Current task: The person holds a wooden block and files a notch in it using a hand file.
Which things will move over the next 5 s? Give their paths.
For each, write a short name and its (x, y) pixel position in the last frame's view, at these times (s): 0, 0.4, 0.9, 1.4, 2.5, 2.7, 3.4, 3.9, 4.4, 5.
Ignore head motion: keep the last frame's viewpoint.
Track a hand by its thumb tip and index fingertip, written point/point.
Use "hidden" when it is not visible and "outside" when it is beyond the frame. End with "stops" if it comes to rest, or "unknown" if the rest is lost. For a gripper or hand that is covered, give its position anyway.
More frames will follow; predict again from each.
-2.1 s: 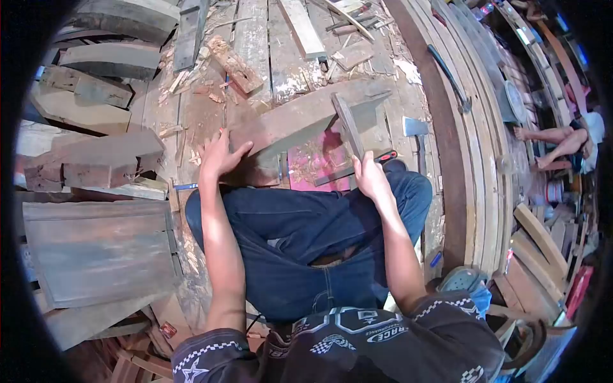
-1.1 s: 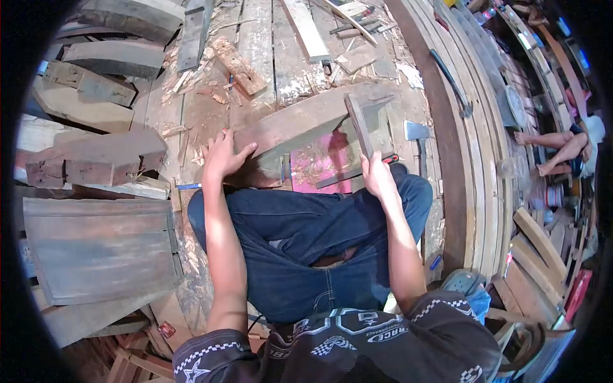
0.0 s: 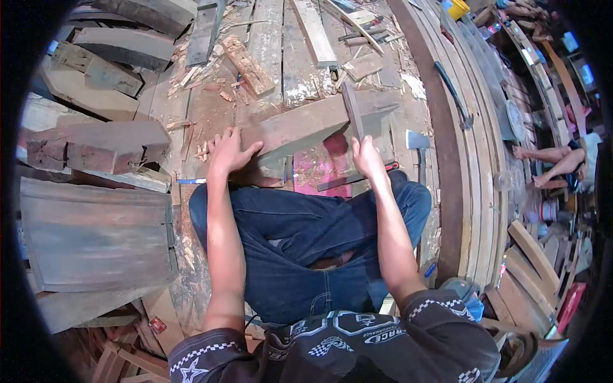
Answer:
long flat gray hand file: (353, 112) (346, 117) (342, 136) (334, 136) (315, 114) (324, 142) (358, 139) (349, 140) (328, 151) (328, 147)
right hand: (353, 139)/(363, 143) (347, 146)/(359, 150) (346, 168)/(357, 171) (338, 167)/(350, 170) (321, 144)/(332, 149) (329, 173)/(337, 173) (363, 168)/(363, 170) (358, 171)/(362, 177) (348, 179)/(351, 177) (349, 178)/(350, 153)

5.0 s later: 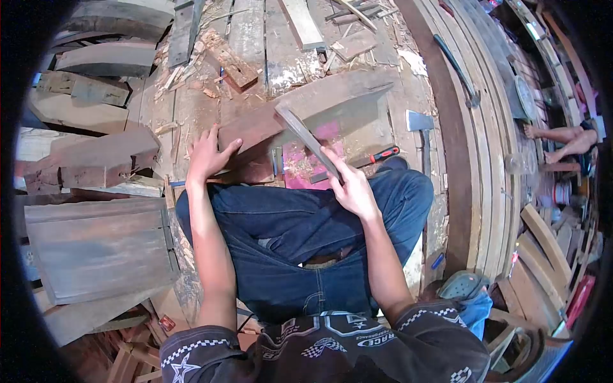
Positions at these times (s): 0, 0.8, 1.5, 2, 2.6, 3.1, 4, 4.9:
long flat gray hand file: (308, 140) (342, 120) (309, 138) (328, 129) (298, 127) (316, 118) (372, 100) (389, 64)
right hand: (334, 172)/(333, 144) (353, 160)/(358, 134) (336, 170)/(331, 146) (345, 165)/(358, 136) (326, 158)/(327, 135) (338, 149)/(340, 128) (373, 131)/(384, 118) (392, 67)/(400, 61)

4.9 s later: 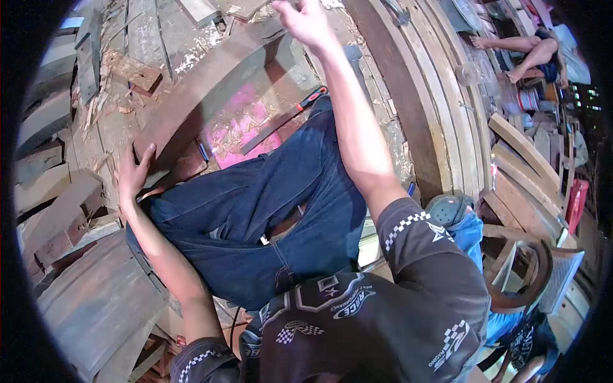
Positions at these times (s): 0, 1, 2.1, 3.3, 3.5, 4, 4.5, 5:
large curved wooden block: (201, 88) (186, 84) (174, 109) (200, 93) (198, 94) (193, 95) (200, 80) (210, 76)
long flat gray hand file: (271, 4) (239, 3) outside outside outside outside outside (232, 48)
left hand: (152, 145)/(135, 140) (176, 107)/(154, 80) (211, 98)/(209, 64) (122, 155)/(128, 171) (120, 157)/(126, 174) (112, 169)/(126, 164) (115, 146)/(136, 134) (118, 124)/(139, 118)
right hand: (273, 5)/outside (260, 24)/(275, 25) (259, 16)/(273, 17) (290, 14)/(297, 25) (289, 14)/(295, 24) (288, 9)/(295, 17) (292, 12)/(304, 14) (258, 74)/(268, 61)

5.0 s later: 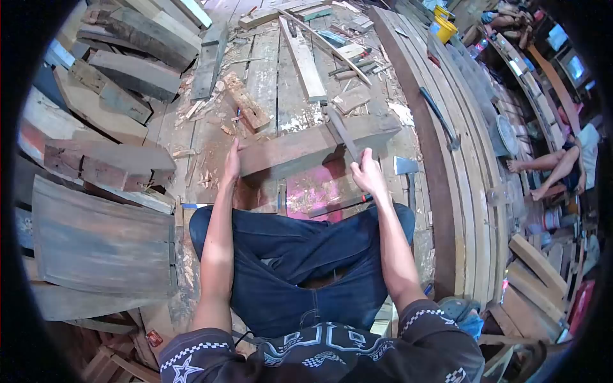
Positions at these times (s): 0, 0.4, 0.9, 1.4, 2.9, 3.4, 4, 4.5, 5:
long flat gray hand file: (344, 136) (321, 151) (327, 150) (319, 157) (330, 160) (294, 178) (330, 161) (312, 146) (313, 153)
left hand: (235, 138)/(247, 145) (237, 139)/(248, 143) (232, 139)/(242, 144) (225, 138)/(230, 143) (229, 138)/(234, 146) (233, 138)/(237, 147) (233, 139)/(236, 148) (241, 143)/(240, 149) (251, 149)/(244, 147)
right hand: (355, 162)/(363, 156) (335, 179)/(337, 152) (335, 181)/(338, 155) (321, 190)/(324, 163) (333, 191)/(340, 166) (309, 211)/(308, 182) (337, 191)/(342, 166) (319, 174)/(322, 150) (322, 184)/(326, 159)

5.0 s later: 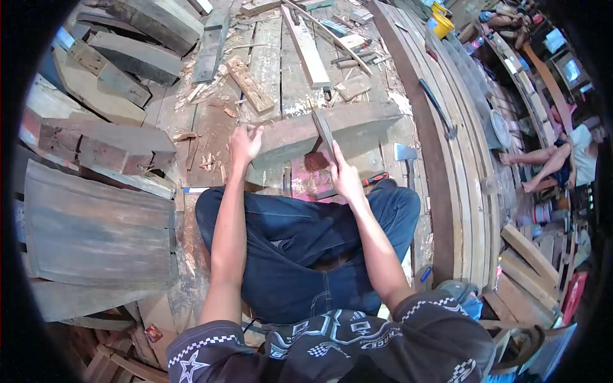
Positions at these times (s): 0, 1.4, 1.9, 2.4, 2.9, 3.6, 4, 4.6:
long flat gray hand file: (325, 134) (330, 116) (332, 119) (334, 140) (333, 141) (330, 139) (328, 124) (336, 116)
right hand: (333, 164)/(337, 140) (333, 142)/(340, 120) (335, 149)/(343, 126) (336, 170)/(344, 146) (335, 172)/(342, 147) (332, 168)/(340, 145) (332, 151)/(341, 129) (340, 146)/(349, 125)

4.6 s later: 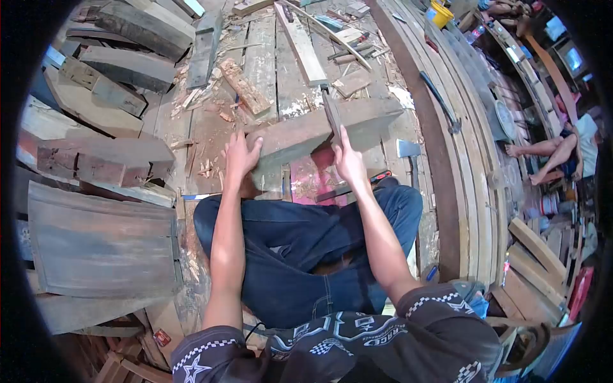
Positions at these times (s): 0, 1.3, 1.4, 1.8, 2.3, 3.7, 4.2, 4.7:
large curved wooden block: (321, 132) (313, 134) (314, 133) (314, 132) (313, 132) (307, 135) (297, 137) (301, 136)
long flat gray hand file: (331, 116) (343, 130) (346, 140) (347, 117) (353, 109) (284, 154) (264, 155) (248, 149)
left hand: (261, 140)/(244, 135) (260, 142)/(247, 133) (260, 140)/(247, 131) (260, 141)/(247, 132) (261, 142)/(247, 133) (238, 132)/(233, 135) (224, 130)/(221, 142) (228, 129)/(226, 139)
right hand: (338, 147)/(346, 125) (346, 159)/(355, 135) (348, 171)/(358, 146) (351, 144)/(360, 121) (355, 132)/(364, 112) (301, 188)/(299, 159) (283, 184)/(278, 156) (262, 179)/(262, 151)

